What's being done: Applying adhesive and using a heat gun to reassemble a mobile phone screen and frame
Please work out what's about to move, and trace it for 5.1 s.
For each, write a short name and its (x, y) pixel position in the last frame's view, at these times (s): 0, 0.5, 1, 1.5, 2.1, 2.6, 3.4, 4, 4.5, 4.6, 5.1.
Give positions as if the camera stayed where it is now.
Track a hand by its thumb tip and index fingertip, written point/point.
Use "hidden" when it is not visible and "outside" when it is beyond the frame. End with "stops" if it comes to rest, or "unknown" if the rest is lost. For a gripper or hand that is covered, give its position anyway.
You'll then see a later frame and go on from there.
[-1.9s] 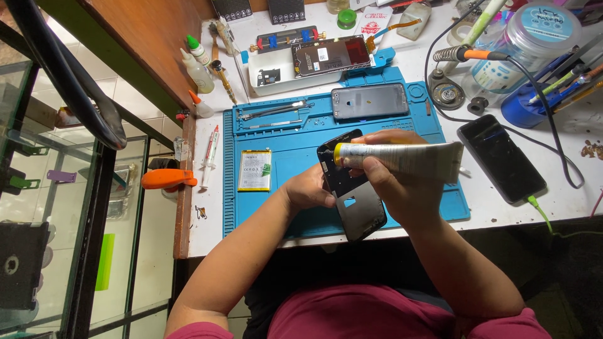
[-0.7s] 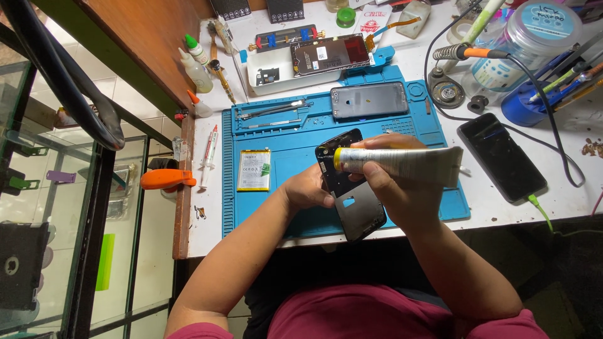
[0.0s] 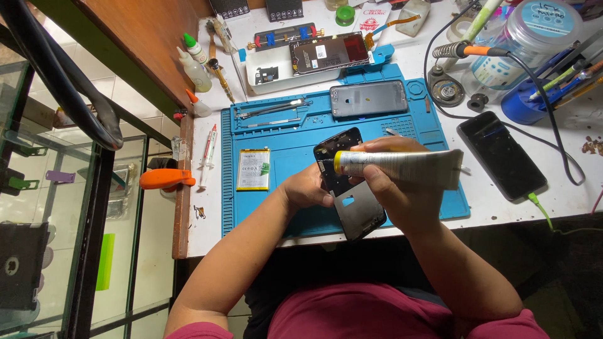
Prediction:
black and silver phone frame: (350, 185) (350, 184) (349, 185) (349, 185) (349, 185) (348, 185) (349, 197) (332, 150) stops
tube of adhesive: (396, 167) (398, 171) (399, 174) (400, 178) (401, 183) (402, 187) (427, 197) (453, 152) (407, 156) (403, 157) (397, 157)
left hand: (334, 209)/(363, 168) (333, 204)/(360, 166) (337, 203)/(359, 168) (334, 205)/(359, 166) (331, 204)/(369, 153) (329, 207)/(372, 157) (327, 226)/(372, 167) (342, 174)/(328, 130) (337, 164)/(329, 140) (338, 164)/(330, 141) (340, 168)/(333, 143)
right hand: (363, 171)/(366, 154) (370, 173)/(371, 156) (370, 176)/(370, 161) (374, 178)/(372, 163) (381, 184)/(379, 169) (378, 188)/(378, 172) (427, 205)/(417, 178) (442, 154)/(438, 142) (378, 168)/(380, 152) (373, 171)/(377, 154) (371, 172)/(373, 155)

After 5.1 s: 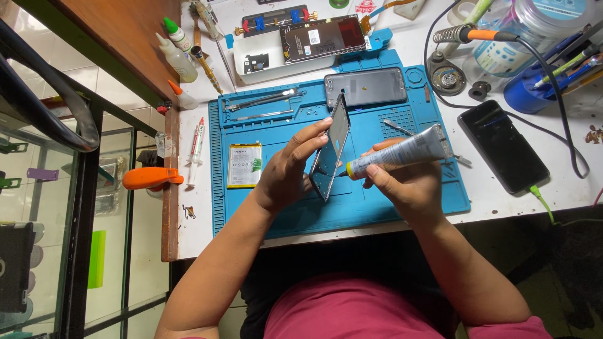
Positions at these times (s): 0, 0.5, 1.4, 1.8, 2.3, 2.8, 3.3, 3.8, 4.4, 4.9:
tube of adhesive: (397, 154) (397, 154) (398, 151) (398, 150) (399, 150) (400, 148) (401, 147) (402, 145) stops
right hand: (370, 171)/(371, 152) (368, 171)/(370, 152) (372, 168)/(372, 149) (371, 166)/(373, 148) (371, 164)/(373, 147) (371, 163)/(373, 146) (372, 161)/(376, 144) (375, 159)/(377, 141) (375, 156)/(378, 139) (378, 153)/(380, 137)

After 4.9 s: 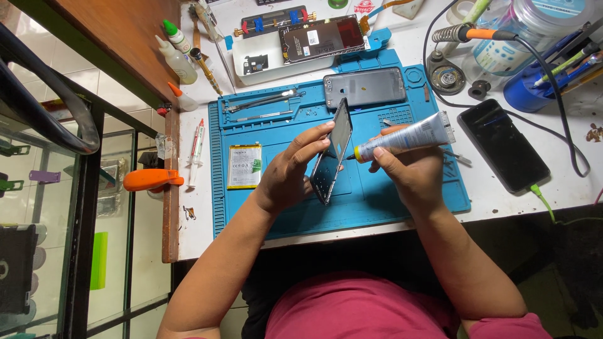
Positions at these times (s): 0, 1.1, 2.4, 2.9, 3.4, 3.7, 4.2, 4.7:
tube of adhesive: (403, 140) (406, 137) (409, 134) (410, 133) (411, 131) (413, 131) stops
right hand: (377, 153)/(379, 137) (379, 149)/(382, 133) (381, 146)/(386, 129) (382, 144)/(388, 128) (384, 143)/(390, 127) (385, 142)/(392, 125) (386, 141)/(393, 125) (388, 138)/(395, 121)

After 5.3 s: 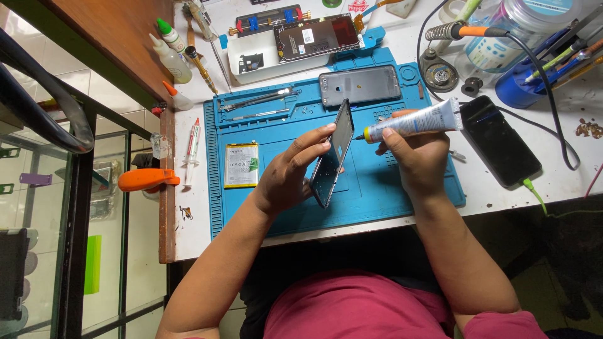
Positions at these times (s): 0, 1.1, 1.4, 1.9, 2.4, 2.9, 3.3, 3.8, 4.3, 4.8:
black and silver phone frame: (332, 153) (332, 154) (333, 154) (333, 155) (333, 155) (290, 124) (256, 110) (261, 128) (264, 110) (260, 108)
tube of adhesive: (413, 123) (414, 122) (415, 122) (416, 121) (417, 122) (522, 167) (371, 197) (378, 194) stops
small silver tube cap: hidden hidden hidden hidden hidden (291, 192) (291, 192) (288, 197) (300, 175) hidden
left hand: (339, 174)/(332, 147) (339, 174)/(331, 149) (340, 174)/(332, 149) (339, 174)/(331, 150) (339, 173)/(331, 150) (297, 149)/(276, 100) (249, 131)/(243, 86) (253, 163)/(252, 86) (269, 140)/(244, 82) (264, 131)/(238, 83)
right hand: (385, 133)/(394, 117) (389, 131)/(397, 115) (388, 130)/(398, 114) (389, 128)/(399, 114) (389, 128)/(399, 114) (492, 158)/(542, 150) (374, 217)/(352, 198) (304, 206)/(290, 204) (315, 179)/(303, 178) (344, 132)/(338, 123)

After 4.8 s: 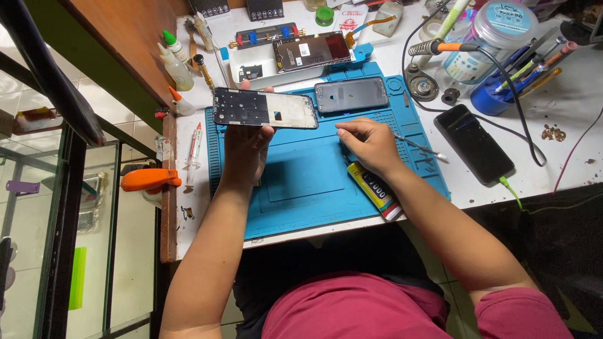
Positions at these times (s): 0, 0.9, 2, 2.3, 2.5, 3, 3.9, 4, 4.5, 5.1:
right hand: (341, 134)/(335, 126) (338, 137)/(333, 132) (337, 138)/(331, 137) (337, 138)/(331, 137) (337, 138)/(331, 137) (338, 138)/(331, 137) (336, 139)/(331, 138) (337, 139)/(330, 139) (331, 148)/(324, 144) (328, 154)/(321, 153)

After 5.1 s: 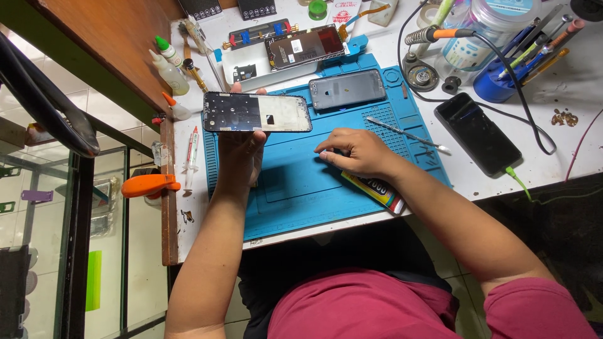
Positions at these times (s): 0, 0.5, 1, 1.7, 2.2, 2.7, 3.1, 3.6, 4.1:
black and silver phone frame: (257, 112) (257, 112) (256, 113) (256, 112) (261, 114) (258, 114) (256, 113) (209, 111) (239, 117)
tube of adhesive: (372, 188) (372, 188) (372, 188) (372, 188) (372, 188) (372, 188) (372, 188) (355, 128) (276, 12)
left hand: (261, 136)/(234, 91) (260, 136)/(233, 91) (261, 134)/(235, 89) (261, 137)/(233, 91) (265, 138)/(234, 87) (262, 138)/(233, 86) (260, 137)/(231, 88) (209, 143)/(173, 88) (237, 130)/(227, 93)
right hand: (323, 151)/(316, 150) (324, 146)/(321, 154) (323, 147)/(330, 162) (325, 162)/(336, 160) (326, 161)/(338, 161) (328, 164)/(339, 162) (327, 161)/(338, 159) (351, 125)/(341, 106) (286, 12)/(270, 10)

